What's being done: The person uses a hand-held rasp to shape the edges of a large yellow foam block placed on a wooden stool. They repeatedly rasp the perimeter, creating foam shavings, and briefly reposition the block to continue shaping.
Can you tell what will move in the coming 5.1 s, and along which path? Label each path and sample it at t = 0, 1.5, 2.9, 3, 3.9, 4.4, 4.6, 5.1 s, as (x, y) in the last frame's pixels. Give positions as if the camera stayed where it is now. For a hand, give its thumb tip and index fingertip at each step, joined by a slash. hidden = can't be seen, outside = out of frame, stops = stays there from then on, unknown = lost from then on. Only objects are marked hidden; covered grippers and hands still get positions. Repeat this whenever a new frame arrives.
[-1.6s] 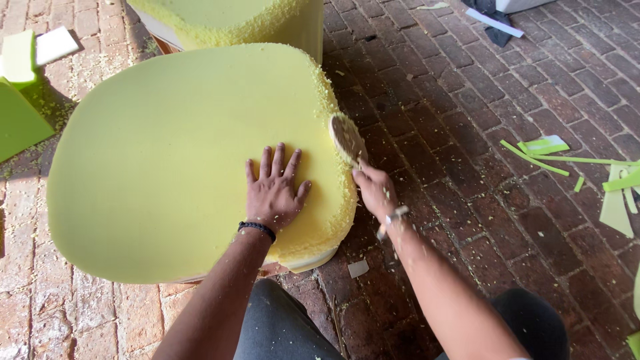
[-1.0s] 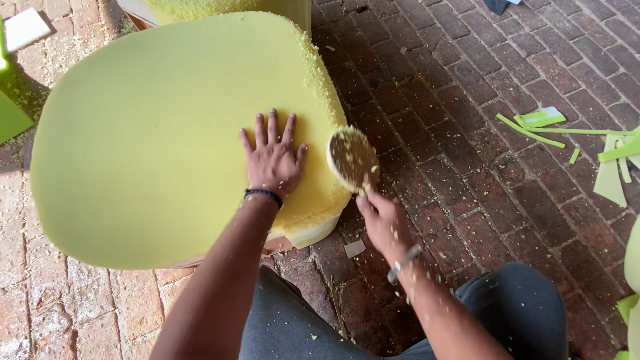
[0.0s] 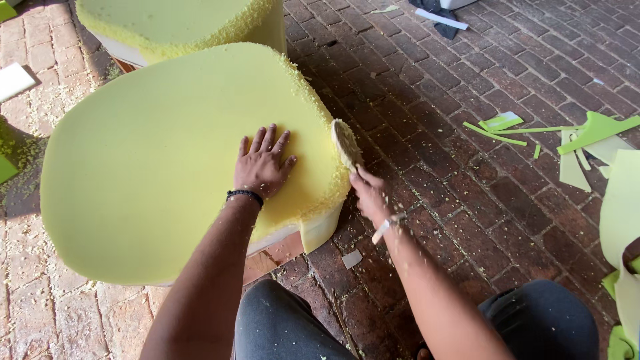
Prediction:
wooden paddle rasp: (347, 147) (351, 205) (387, 118) (385, 124) (388, 125) (384, 142) (386, 114) (377, 158)
left hand: (294, 156)/(285, 129) (295, 158)/(286, 130) (325, 160)/(308, 126) (326, 157)/(308, 123) (328, 153)/(310, 121) stops
right hand: (354, 182)/(356, 176) (354, 244)/(354, 236) (383, 147)/(394, 131) (382, 159)/(392, 144) (381, 156)/(380, 153) (382, 163)/(380, 164) (386, 148)/(385, 148) (374, 188)/(382, 173)

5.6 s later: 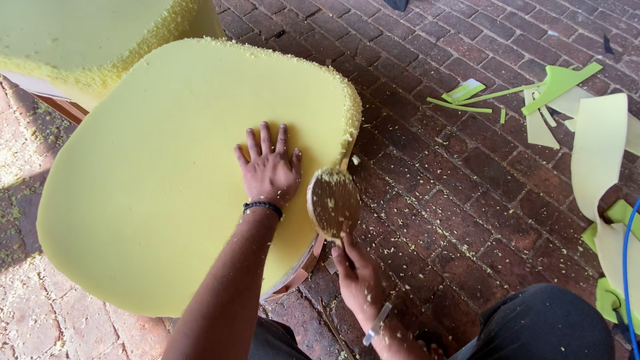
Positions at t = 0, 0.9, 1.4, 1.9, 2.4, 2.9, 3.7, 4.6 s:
wooden paddle rasp: (334, 205) (333, 187) (330, 216) (333, 217) (350, 193) (336, 212) (368, 208) (378, 141)
yellow foam block on wooden stool: (198, 175) (198, 175) (198, 175) (198, 175) (198, 175) (198, 175) (216, 169) (240, 149)
left hand: (296, 150)/(279, 124) (279, 149)/(266, 115) (276, 148)/(268, 115) (279, 150)/(272, 115) (282, 151)/(275, 115) (284, 153)/(276, 116) (293, 245)/(288, 188) (325, 187)/(311, 146)
right hand: (341, 229)/(341, 210) (348, 208)/(349, 180) (337, 247)/(346, 217) (333, 245)/(340, 222) (350, 237)/(355, 220) (338, 253)/(336, 239) (362, 250)/(368, 232) (380, 178)/(386, 161)

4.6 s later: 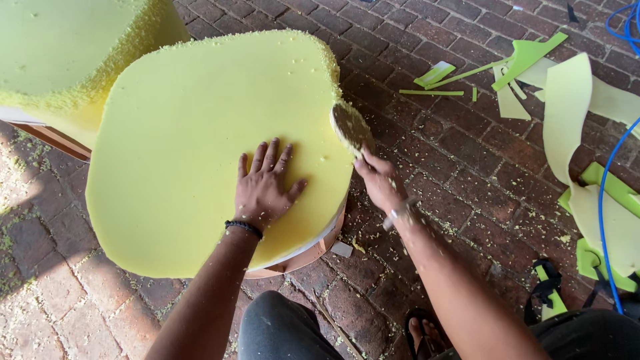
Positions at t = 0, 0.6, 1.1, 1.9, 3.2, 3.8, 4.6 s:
wooden paddle rasp: (352, 131) (356, 167) (351, 137) (352, 142) (377, 172) (359, 92) (353, 204)
right hand: (357, 167)/(361, 150) (366, 202)/(366, 176) (359, 177)/(356, 172) (362, 177)/(364, 169) (391, 208)/(396, 193) (368, 119)/(373, 115) (360, 237)/(368, 211)

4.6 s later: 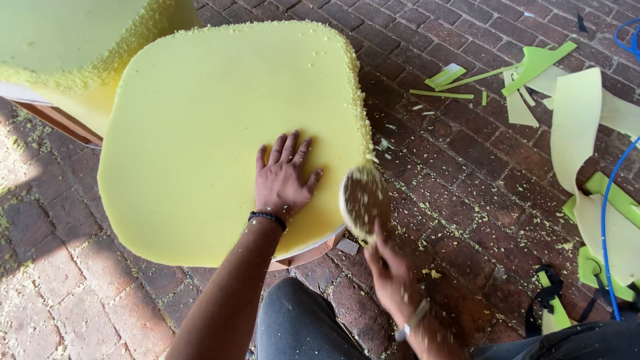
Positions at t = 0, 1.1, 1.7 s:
wooden paddle rasp: (364, 204) (362, 169) (448, 190)
yellow foam block on wooden stool: (234, 143) (228, 154) (278, 130)
left hand: (318, 170)/(305, 137) (310, 198)/(302, 159) (373, 196)/(380, 151)
right hand: (369, 237)/(378, 212) (371, 209)/(378, 189) (456, 223)/(433, 217)

